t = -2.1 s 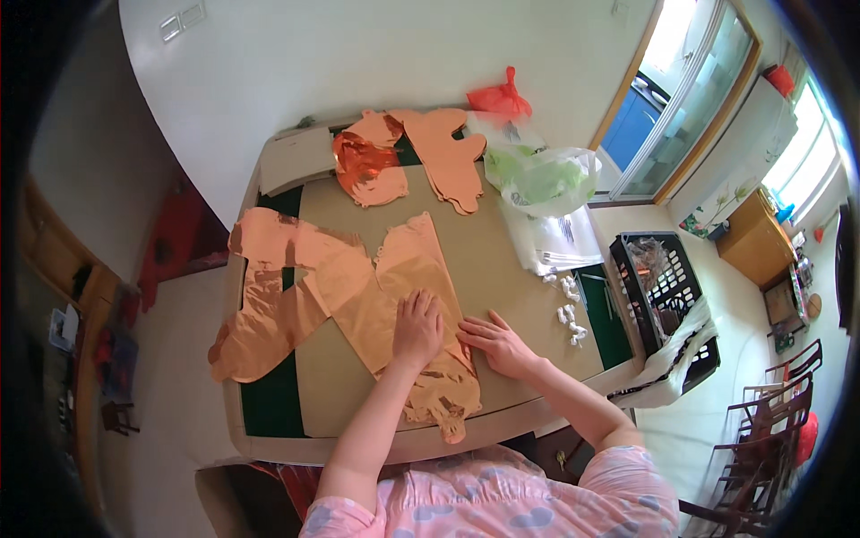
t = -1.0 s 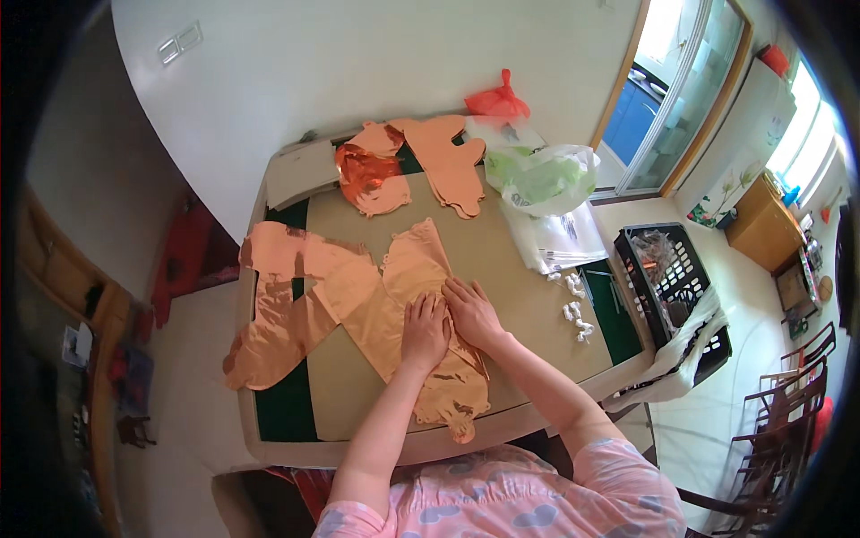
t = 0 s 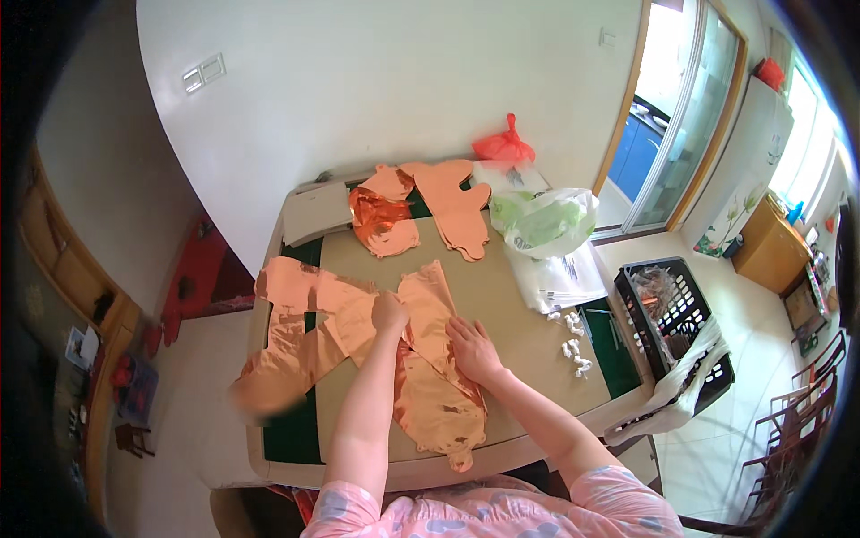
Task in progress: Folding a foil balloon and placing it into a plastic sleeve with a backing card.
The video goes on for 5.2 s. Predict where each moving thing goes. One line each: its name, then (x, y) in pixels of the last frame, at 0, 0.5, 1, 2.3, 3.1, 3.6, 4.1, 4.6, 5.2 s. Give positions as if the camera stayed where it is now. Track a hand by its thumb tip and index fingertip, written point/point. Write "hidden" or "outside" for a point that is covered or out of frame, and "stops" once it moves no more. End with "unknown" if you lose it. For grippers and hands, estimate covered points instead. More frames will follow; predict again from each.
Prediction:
left hand: (406, 306)/(388, 295) (426, 291)/(415, 281) (435, 324)/(430, 307) (345, 355)/(343, 350) (410, 392)/(404, 374) (396, 344)/(393, 346) (433, 333)/(421, 316) (440, 347)/(429, 323) (442, 351)/(435, 327)

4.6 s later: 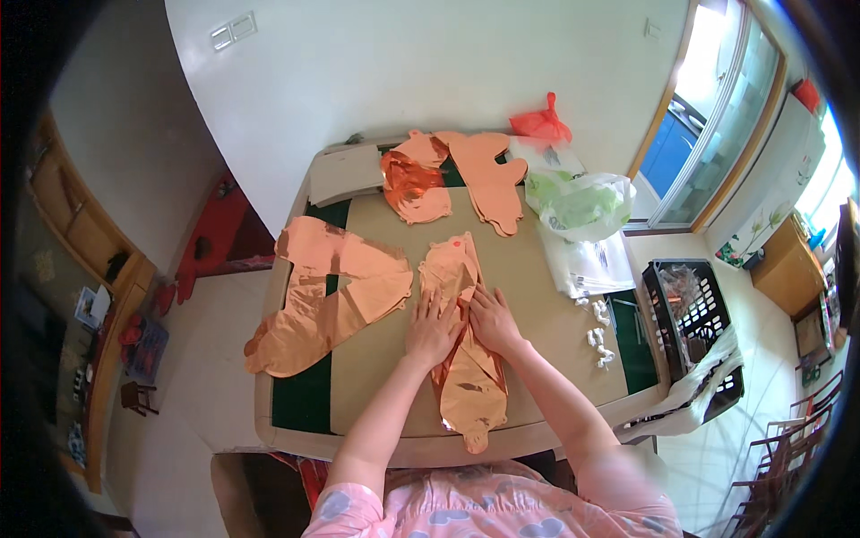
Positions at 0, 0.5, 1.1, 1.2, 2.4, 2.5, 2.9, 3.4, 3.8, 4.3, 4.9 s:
left hand: (461, 322)/(452, 296) (463, 326)/(458, 301) (451, 318)/(445, 295) (443, 316)/(436, 295) (439, 328)/(425, 302) (439, 329)/(425, 302) (442, 401)/(446, 377) (433, 337)/(429, 316) (437, 333)/(424, 306) unknown

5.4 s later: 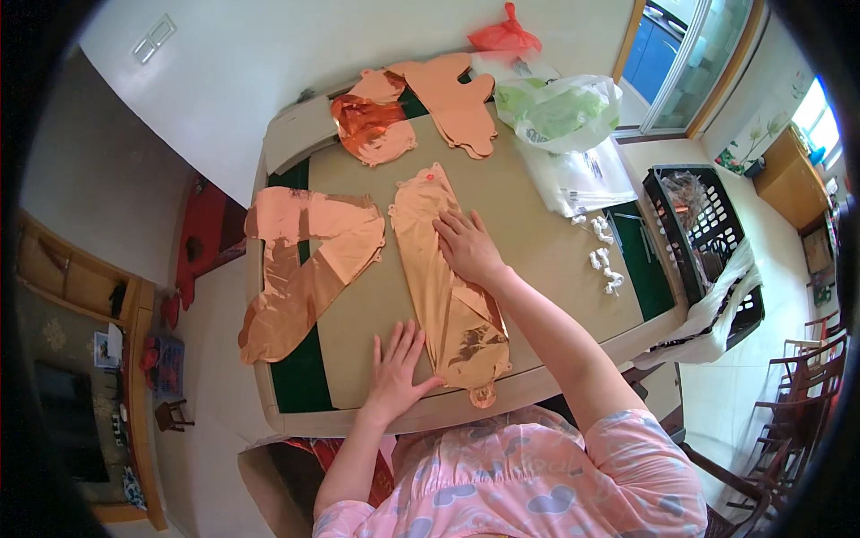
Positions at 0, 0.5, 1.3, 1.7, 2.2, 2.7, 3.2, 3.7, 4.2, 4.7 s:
rose gold foil balloon: (449, 285) (449, 282) (448, 285) (442, 288) (443, 283) (434, 287) (437, 290) (448, 289) (442, 292) (433, 294)
left hand: (441, 381)/(420, 329) (417, 299)/(407, 268) (438, 361)/(422, 320) (443, 302)/(429, 267) unknown
right hand: (442, 241)/(440, 222) (444, 242)/(440, 223) (443, 242)/(440, 223) (444, 241)/(440, 221) (455, 223)/(446, 207) (484, 282)/(468, 269) (491, 387)/(477, 363) (507, 489)/(487, 503) (478, 518)/(417, 505) (498, 519)/(474, 531)

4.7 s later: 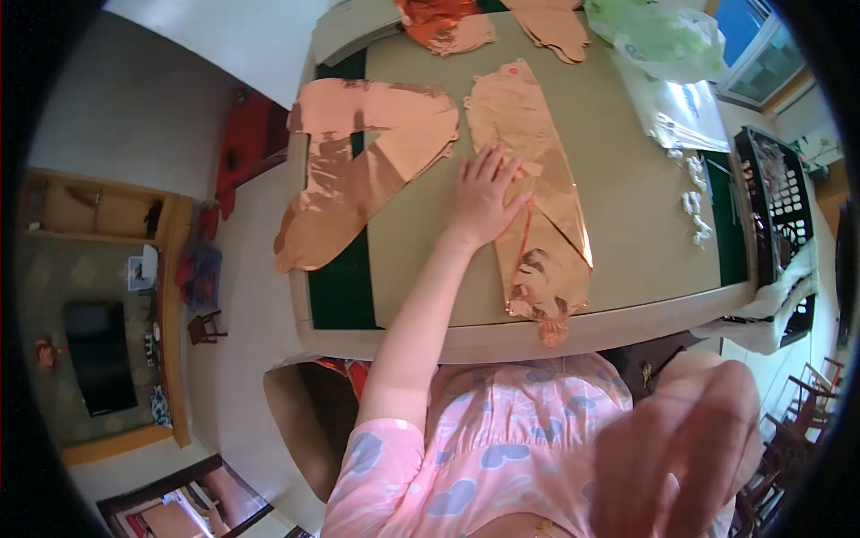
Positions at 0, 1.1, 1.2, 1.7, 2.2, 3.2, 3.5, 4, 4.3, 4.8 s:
rose gold foil balloon: (532, 196) (521, 116) (521, 116) (521, 116) (521, 116) (521, 116) (521, 116) (521, 116) (524, 121) (527, 120)
grey cardboard backing card: (355, 27) (355, 27) (355, 27) (366, 18) (364, 21) (541, 200) (539, 206) (540, 203) (543, 204) (547, 211)
left hand: (524, 195)/(513, 159) (416, 74)/(407, 48) (377, 72)/(369, 48) (363, 57)/(365, 52) (365, 55)/(365, 54) (528, 229)/(523, 200) (532, 238)/(529, 212) (532, 239)/(530, 211) (532, 239)/(531, 208) (537, 247)/(535, 216)
right hand: (614, 522)/outside (758, 320)/(732, 336) (773, 353)/(758, 362) (733, 333)/(719, 341) (695, 372)/(682, 371) (579, 185)/(587, 143) (580, 193)/(583, 156) (571, 161)/(574, 143) (549, 120)/(558, 116) (557, 114)/(561, 117)

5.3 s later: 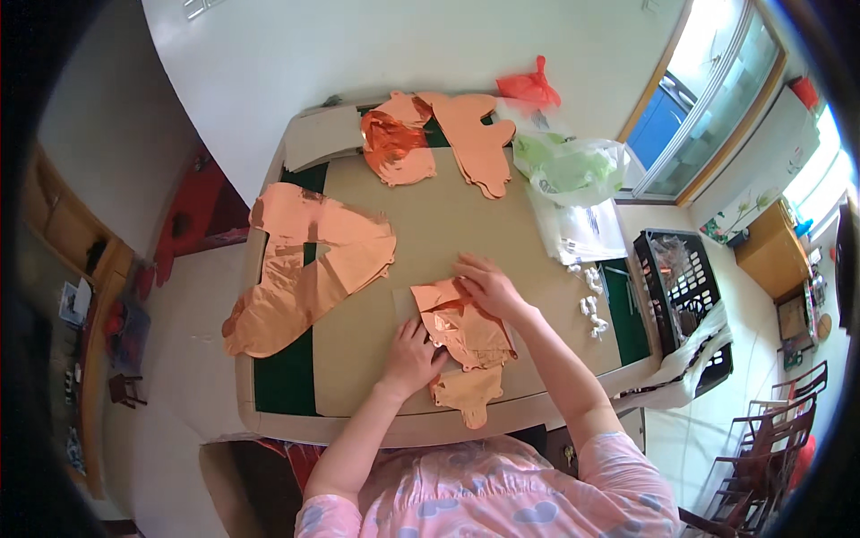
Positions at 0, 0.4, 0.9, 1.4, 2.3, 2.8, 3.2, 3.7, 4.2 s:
grey cardboard backing card: (407, 307) (404, 305) (442, 322) (464, 323) (475, 322) (483, 322) (482, 321) (491, 320) (498, 305)
left hand: (445, 354)/(440, 329) (441, 356)/(436, 326) (438, 321)/(431, 292) (438, 323)/(431, 297) (436, 322)/(430, 296) (441, 325)/(428, 296) (444, 327)/(429, 296) (447, 331)/(428, 295) (447, 313)/(426, 282)
right hand: (464, 282)/(458, 267) (456, 309)/(451, 285) (457, 310)/(453, 287) (487, 307)/(495, 300) (493, 347)/(500, 343) (501, 338)/(506, 334) (488, 330)/(498, 321) (501, 314)/(510, 304) (495, 290)/(506, 280)

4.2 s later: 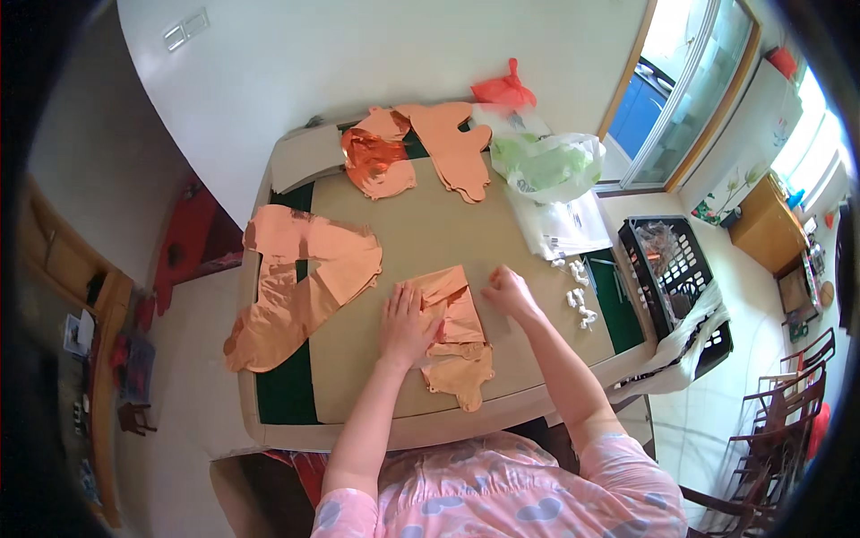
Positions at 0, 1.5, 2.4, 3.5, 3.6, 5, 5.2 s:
rose gold foil balloon: (451, 325) (436, 297) (434, 298) (443, 290) (445, 296) (446, 355) (446, 356)
grey cardboard backing card: (486, 304) (462, 377) (456, 371) (457, 366) (457, 366) (456, 394) (456, 394)
left hand: (437, 316)/(414, 288) (453, 339)/(455, 321) (408, 248)/(397, 257) (409, 320)/(409, 314) (409, 323)/(409, 317) (401, 360)/(401, 339) (401, 355)/(398, 333)
right hand: (482, 289)/(493, 279) (456, 379)/(450, 353) (452, 372)/(446, 346) (449, 364)/(446, 339) (449, 364)/(446, 339) (455, 348)/(442, 326) (455, 355)/(440, 333)

